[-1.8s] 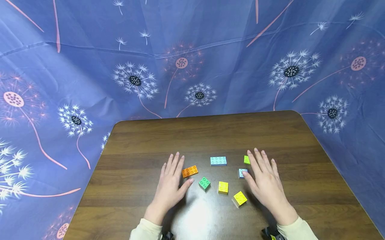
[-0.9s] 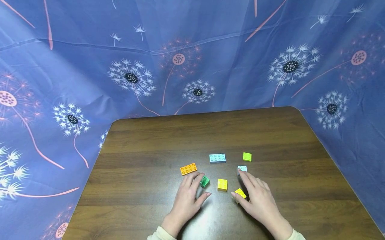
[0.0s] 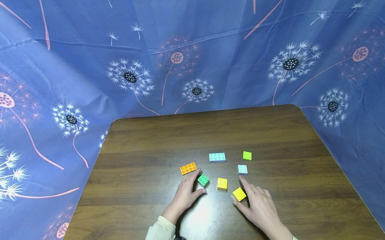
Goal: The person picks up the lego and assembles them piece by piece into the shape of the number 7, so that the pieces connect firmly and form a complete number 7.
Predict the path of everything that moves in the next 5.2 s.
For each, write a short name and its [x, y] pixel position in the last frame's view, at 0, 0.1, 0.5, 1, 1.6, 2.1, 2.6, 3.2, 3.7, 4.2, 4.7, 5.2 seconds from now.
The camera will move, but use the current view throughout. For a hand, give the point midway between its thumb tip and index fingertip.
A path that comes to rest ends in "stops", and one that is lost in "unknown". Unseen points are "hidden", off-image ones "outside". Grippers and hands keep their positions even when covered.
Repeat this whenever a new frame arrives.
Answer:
dark green square lego brick: [203, 180] [203, 180] [204, 182] [204, 185] [204, 190] [204, 193] [206, 195] [207, 194] [207, 195] [206, 195] [205, 198] hidden
yellow square lego brick: [239, 195] [239, 195] [239, 195] [239, 195] [239, 195] [239, 194] [239, 194] [236, 188] [223, 186] [211, 189] [207, 191] [207, 191]
left hand: [206, 181] [207, 182] [208, 183] [210, 188] [210, 194] [211, 197] stops
right hand: [242, 192] [242, 192] [242, 192] [243, 193] [243, 195] [242, 197] [242, 196] [240, 190] [226, 188] [213, 193] [210, 194] [210, 195]

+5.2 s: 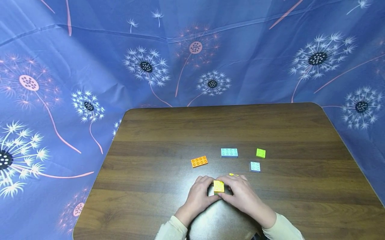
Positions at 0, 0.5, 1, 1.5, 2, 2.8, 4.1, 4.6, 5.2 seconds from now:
right hand: [221, 191] [222, 191] [222, 191] [222, 192] [222, 191] [222, 191] [241, 180] [239, 182] [237, 180]

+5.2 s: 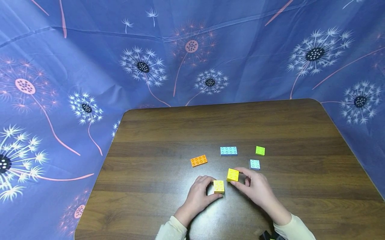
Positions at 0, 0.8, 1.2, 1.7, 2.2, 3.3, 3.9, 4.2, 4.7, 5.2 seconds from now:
yellow square lego brick: [233, 175] [221, 182] stops
right hand: [236, 178] [225, 186] stops

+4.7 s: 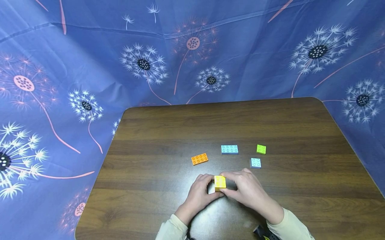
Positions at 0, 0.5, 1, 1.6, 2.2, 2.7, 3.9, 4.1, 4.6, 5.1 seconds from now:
right hand: [225, 185] [225, 185] [225, 185] [225, 185] [237, 182] [243, 180] [242, 174] [240, 174] [234, 172] [221, 165]

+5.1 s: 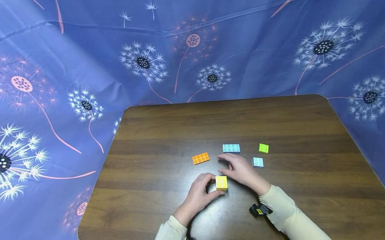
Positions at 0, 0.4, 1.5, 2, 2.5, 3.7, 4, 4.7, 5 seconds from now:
orange rectangular lego brick: [201, 158] [201, 158] [200, 159] [201, 159] [212, 158] [230, 170] [230, 175] [229, 180] [229, 180]
right hand: [222, 165] [212, 160] [208, 159] [209, 160] [221, 161] [240, 174] [239, 179] [238, 183] [237, 184]

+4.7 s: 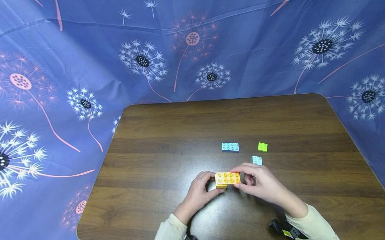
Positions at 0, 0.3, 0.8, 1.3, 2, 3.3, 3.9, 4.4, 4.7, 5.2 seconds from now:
right hand: [237, 181] [236, 182] [236, 182] [236, 182] [236, 183] [237, 184] [236, 184] [237, 183] [238, 183] [251, 172]

